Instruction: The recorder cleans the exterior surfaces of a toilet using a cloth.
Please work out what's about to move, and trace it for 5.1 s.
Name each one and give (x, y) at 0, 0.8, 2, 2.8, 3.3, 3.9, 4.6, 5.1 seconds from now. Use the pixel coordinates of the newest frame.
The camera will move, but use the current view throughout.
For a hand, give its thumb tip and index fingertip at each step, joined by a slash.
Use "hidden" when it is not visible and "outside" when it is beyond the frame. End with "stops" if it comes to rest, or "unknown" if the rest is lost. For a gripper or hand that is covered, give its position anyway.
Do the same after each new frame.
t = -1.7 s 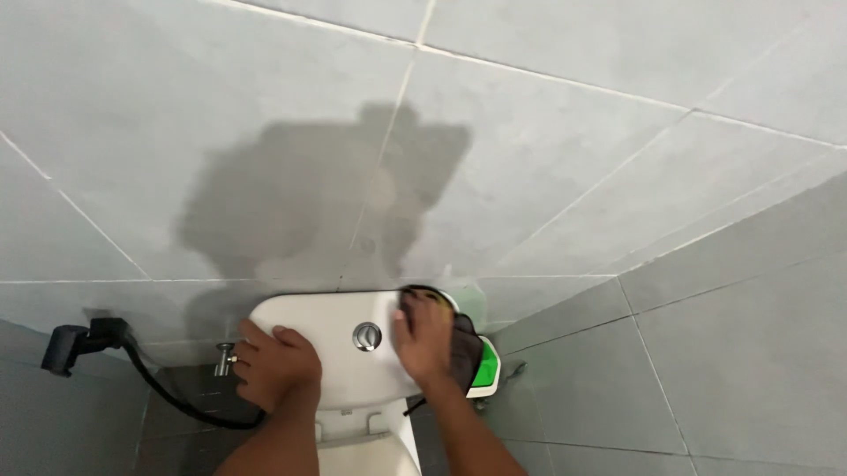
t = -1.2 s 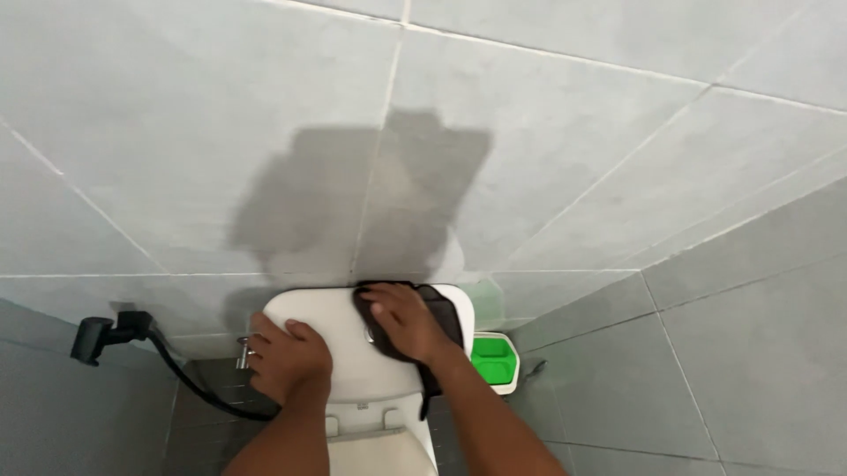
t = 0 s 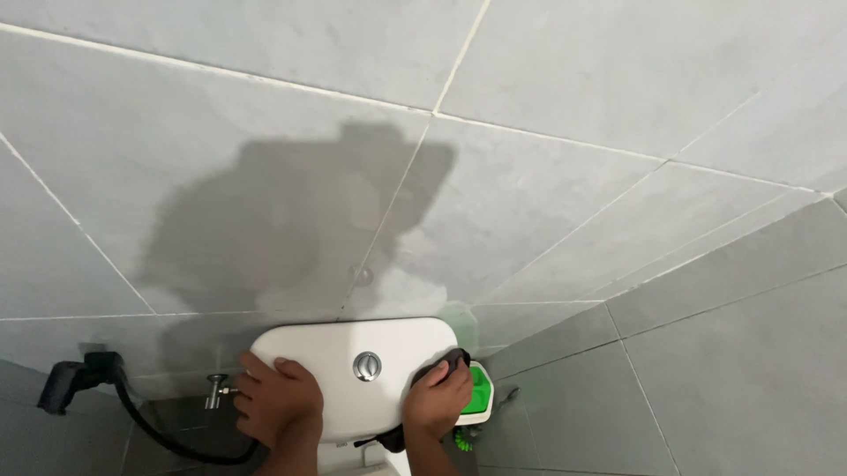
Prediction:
dark gray cleaning cloth: (439, 381) (442, 377) (447, 368) (446, 368) (447, 365) (386, 361) (428, 370) (424, 380)
right hand: (442, 363)/(461, 358) (444, 362)/(462, 356) (439, 351)/(463, 340) (438, 348)/(460, 335) (428, 337)/(442, 321) (332, 350)/(330, 336) (408, 351)/(405, 333) (418, 369)/(429, 348)

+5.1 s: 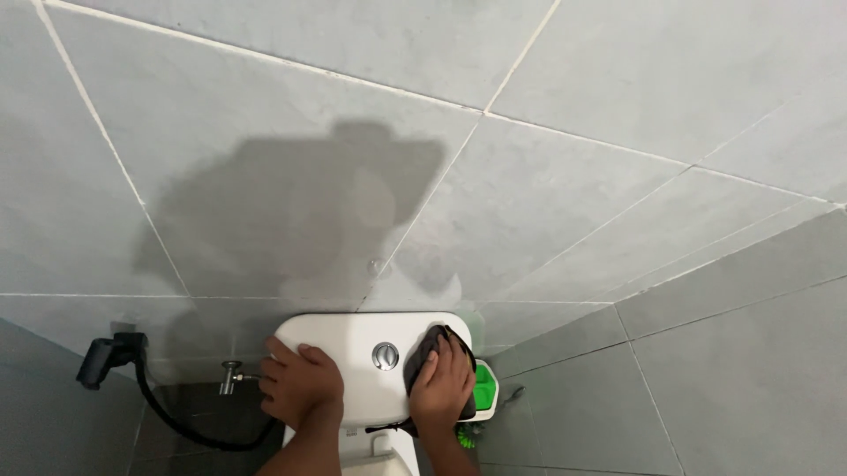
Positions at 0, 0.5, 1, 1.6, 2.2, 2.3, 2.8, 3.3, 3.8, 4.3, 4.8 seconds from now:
dark gray cleaning cloth: (437, 365) (437, 365) (437, 365) (435, 363) (434, 363) (435, 361) (436, 362) (408, 353) (416, 358) (504, 341) (377, 365)
right hand: (432, 355)/(442, 335) (432, 355)/(442, 337) (432, 354)/(441, 334) (431, 352)/(441, 333) (430, 353)/(440, 333) (430, 352)/(440, 333) (431, 352)/(441, 333) (384, 327)/(380, 316) (396, 334)/(386, 325) (528, 341)/(515, 330) (371, 379)/(360, 353)

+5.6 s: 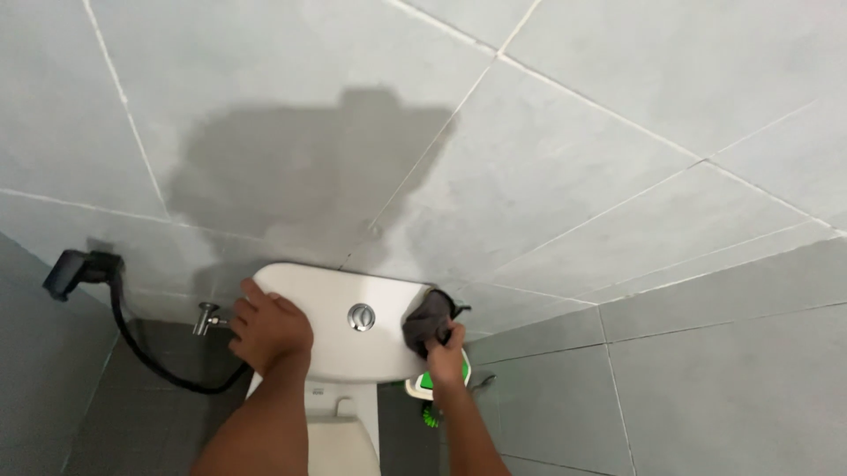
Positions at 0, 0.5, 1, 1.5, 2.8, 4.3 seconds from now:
dark gray cleaning cloth: (430, 323) (428, 321) (439, 307) (422, 304) (410, 308) (348, 359)
left hand: (279, 296)/(245, 282) (277, 296)/(246, 282) (283, 298)/(249, 282) (282, 297)/(248, 282) (281, 299)/(249, 284) outside
right hand: (428, 335)/(440, 319) (421, 303)/(451, 311) (440, 290)/(460, 298) (412, 292)/(441, 287) (407, 304)/(431, 288) (324, 387)/(352, 328)

